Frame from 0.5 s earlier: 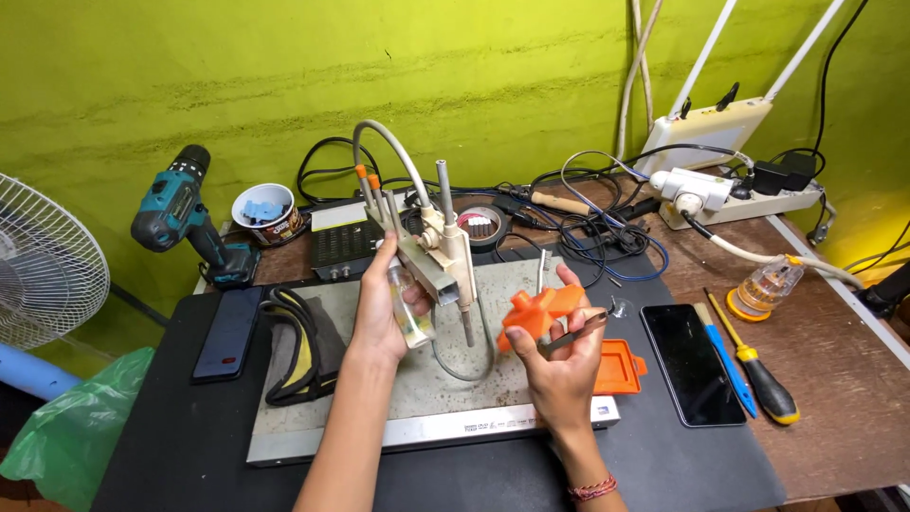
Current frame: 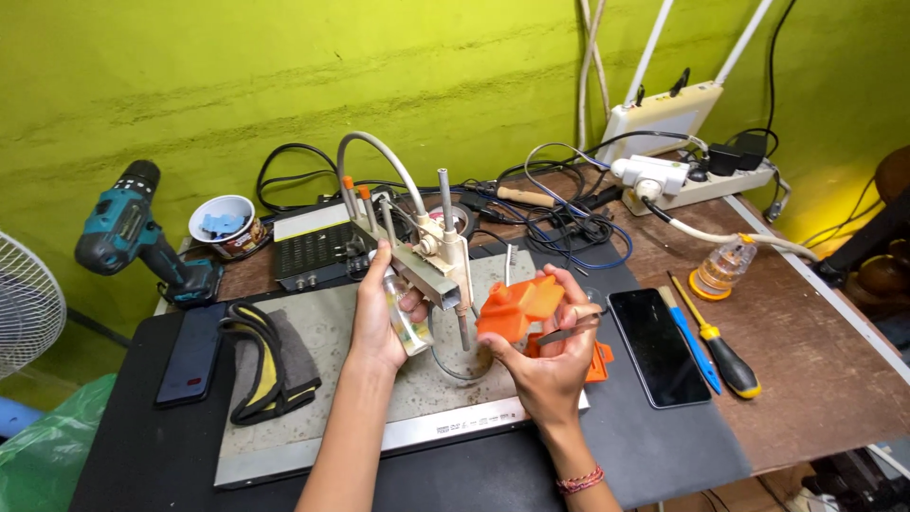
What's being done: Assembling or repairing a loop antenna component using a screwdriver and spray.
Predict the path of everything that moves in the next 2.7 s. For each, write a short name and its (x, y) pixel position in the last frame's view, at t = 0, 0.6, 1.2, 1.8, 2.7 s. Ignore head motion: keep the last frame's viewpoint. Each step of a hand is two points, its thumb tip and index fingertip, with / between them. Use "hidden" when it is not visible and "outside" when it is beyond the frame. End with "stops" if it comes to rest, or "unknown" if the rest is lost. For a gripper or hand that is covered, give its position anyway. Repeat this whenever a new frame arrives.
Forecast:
loop antenna with orange-tipped rods: (419, 260) (489, 249) (548, 220) (527, 215) (390, 175)
small clear spray bottle: (405, 316) (460, 258) (531, 239) (510, 230) (390, 232)
orange plastic cover with spout: (518, 307) (618, 291) (629, 289) (620, 285) (577, 254)
dark metal tweezers: (569, 331) (669, 318) (673, 301) (651, 280) (446, 190)
left hand: (383, 243)/(408, 253) (480, 233)/(487, 257) (567, 227)/(551, 240) (541, 214)/(535, 238) (347, 152)/(382, 162)
right hand: (483, 336)/(555, 309) (590, 305)/(655, 276) (616, 288)/(658, 284) (604, 284)/(645, 280) (440, 204)/(440, 184)

